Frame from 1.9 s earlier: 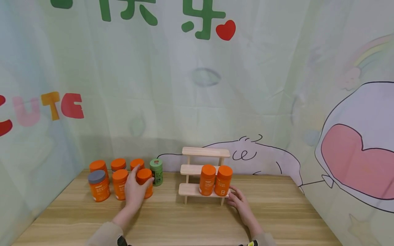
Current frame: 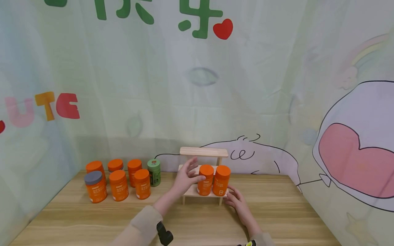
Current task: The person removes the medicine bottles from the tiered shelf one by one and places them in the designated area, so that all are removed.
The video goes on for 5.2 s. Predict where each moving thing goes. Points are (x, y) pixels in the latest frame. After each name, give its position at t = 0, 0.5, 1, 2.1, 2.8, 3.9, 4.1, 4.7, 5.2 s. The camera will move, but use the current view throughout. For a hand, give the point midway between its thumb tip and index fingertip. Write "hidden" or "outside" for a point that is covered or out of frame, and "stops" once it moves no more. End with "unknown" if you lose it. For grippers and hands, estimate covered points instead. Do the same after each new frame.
slim orange medicine bottle: (206, 180) (205, 180) (205, 180) (202, 181) (188, 180) (162, 181) (162, 182) (162, 186) (162, 186)
left hand: (194, 165) (199, 169) (200, 171) (198, 173) (183, 171) (157, 172) (156, 174) (157, 177) (157, 177)

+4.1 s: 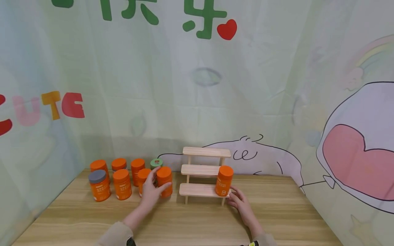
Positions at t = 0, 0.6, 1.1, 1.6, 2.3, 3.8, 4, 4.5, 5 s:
left hand: (159, 174) (159, 177) (159, 177) (159, 177) (159, 170) (209, 162) (213, 162) (220, 168) (220, 171)

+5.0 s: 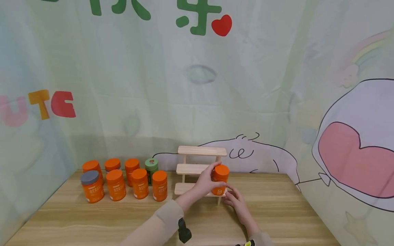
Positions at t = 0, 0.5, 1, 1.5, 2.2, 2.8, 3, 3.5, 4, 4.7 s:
wide orange medicine bottle: (220, 180) (219, 181) (211, 179) (188, 171) (149, 167) (115, 175) (109, 180) (100, 189) (95, 196) (95, 199)
left hand: (216, 171) (215, 171) (207, 169) (183, 161) (143, 157) (108, 165) (102, 169) (94, 179) (88, 184) (87, 188)

